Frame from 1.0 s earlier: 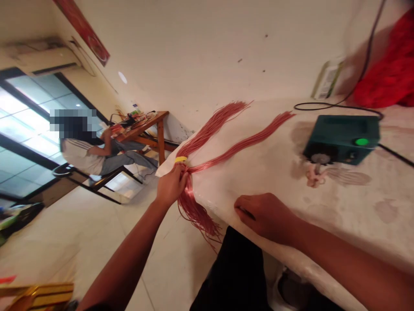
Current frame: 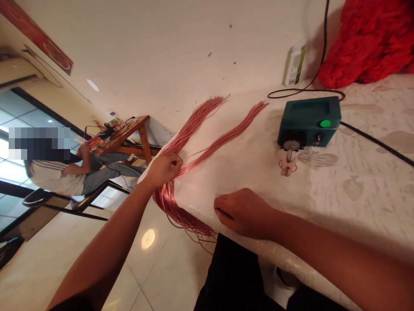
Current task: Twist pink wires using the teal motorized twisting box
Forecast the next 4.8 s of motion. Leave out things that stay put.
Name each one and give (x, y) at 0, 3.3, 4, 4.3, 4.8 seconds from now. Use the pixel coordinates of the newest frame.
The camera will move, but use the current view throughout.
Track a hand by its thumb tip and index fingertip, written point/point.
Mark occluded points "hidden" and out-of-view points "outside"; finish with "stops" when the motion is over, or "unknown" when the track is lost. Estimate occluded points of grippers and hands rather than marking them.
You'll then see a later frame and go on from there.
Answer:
single pink wire: (197, 154) hidden (229, 157) (231, 148) (238, 139)
right hand: (219, 212)/(224, 216) (215, 211)/(224, 211) (333, 177)/(308, 174) (295, 173)/(301, 184) (300, 173)/(292, 179)

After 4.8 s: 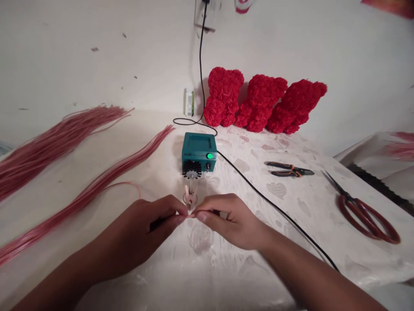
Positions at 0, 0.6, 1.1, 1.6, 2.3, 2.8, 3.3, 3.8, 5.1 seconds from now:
single pink wire: (128, 183) (139, 179) (142, 180) (138, 178) (107, 167) (113, 156) (112, 156) (115, 157) (113, 161)
left hand: (180, 216)/(182, 222) (186, 228)/(183, 238) (184, 230)/(182, 238) (182, 223)/(179, 235) (174, 157)/(172, 167) (170, 161)/(164, 171) (174, 166)/(168, 176) (176, 171)/(169, 180) (179, 169)/(171, 177)
right hand: (197, 218)/(193, 223) (193, 226)/(189, 235) (196, 226)/(193, 233) (195, 224)/(195, 229) (215, 148)/(211, 147) (208, 153)/(205, 149) stops

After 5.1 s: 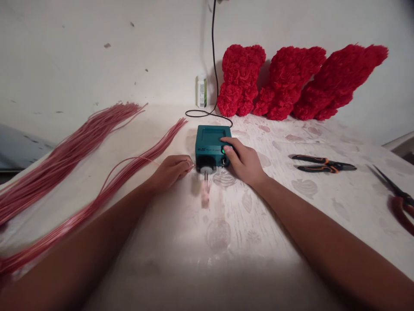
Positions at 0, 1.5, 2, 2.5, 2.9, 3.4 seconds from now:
left hand: (192, 164)/(184, 172) (196, 161)/(183, 174) (195, 161)/(188, 174) (194, 161)/(190, 173) (194, 162)/(189, 173) (189, 154)/(185, 166)

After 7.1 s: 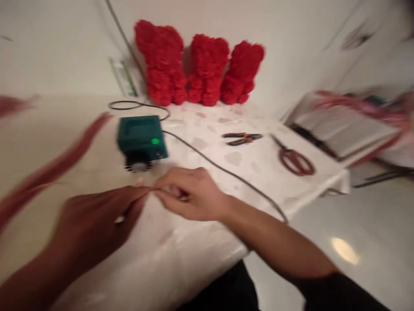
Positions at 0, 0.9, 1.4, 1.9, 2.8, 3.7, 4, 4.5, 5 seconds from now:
single pink wire: (150, 189) (55, 190) (46, 193) (0, 200) (29, 176) (58, 166) (60, 166) (56, 167) (55, 168)
right hand: (151, 192)/(145, 196) (152, 187)/(153, 191) (153, 187)/(162, 198) (153, 187)/(161, 198) (150, 140)/(149, 134) stops

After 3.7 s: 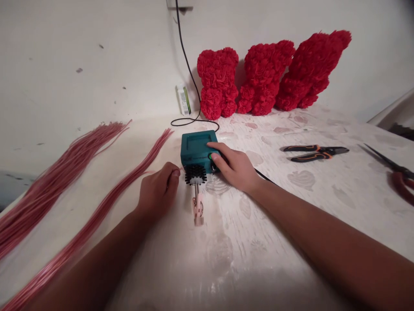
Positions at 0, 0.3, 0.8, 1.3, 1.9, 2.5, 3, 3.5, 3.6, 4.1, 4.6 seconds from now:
single pink wire: (148, 173) (148, 173) (147, 174) (146, 175) (147, 176) (146, 175) (147, 175) (146, 174) (146, 174) (123, 183) (119, 199)
left hand: (174, 172)/(176, 177) (178, 172)/(180, 176) (180, 172)/(183, 177) (181, 173)/(183, 176) (181, 173)/(183, 176) (180, 174)/(183, 176) (181, 174)/(184, 177) (181, 175)/(183, 179) (181, 175)/(183, 179) (172, 166)/(178, 178) (184, 198)/(191, 213)
right hand: (213, 155)/(208, 146) (213, 154)/(208, 146) (213, 155)/(208, 146) (213, 154)/(208, 146) (213, 155)/(208, 146) (213, 155)/(208, 146) (213, 155)/(208, 146) (213, 154)/(208, 146) (212, 155)/(208, 147) (214, 153)/(208, 144) (212, 186)/(206, 187)

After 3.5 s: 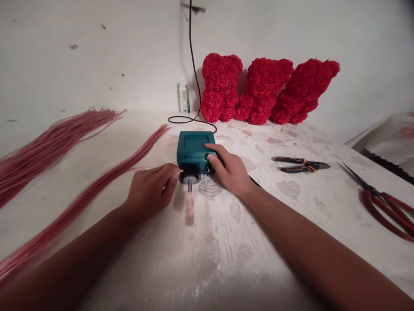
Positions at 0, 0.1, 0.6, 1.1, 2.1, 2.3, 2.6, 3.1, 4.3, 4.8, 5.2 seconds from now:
single pink wire: (137, 168) (137, 168) (113, 174) (106, 191) (136, 193) (134, 192) (133, 191) (128, 193) (119, 194) stops
left hand: (175, 173)/(176, 177) (175, 173)/(176, 178) (168, 162)/(172, 175) (178, 196)/(183, 213) (187, 215)/(190, 222) (185, 215)/(188, 224) (186, 217)/(189, 222) (187, 226)/(192, 230) (183, 216)/(184, 222) (185, 216)/(185, 224) (186, 218)/(184, 227)
right hand: (210, 156)/(205, 148) (209, 156)/(205, 148) (211, 154)/(206, 145) (207, 187)/(200, 188) (200, 219)/(204, 221) (201, 218)/(204, 219) (208, 217)/(206, 219) (209, 219)/(211, 223) (200, 216)/(202, 217) (199, 217)/(202, 217) (197, 222)/(202, 219)

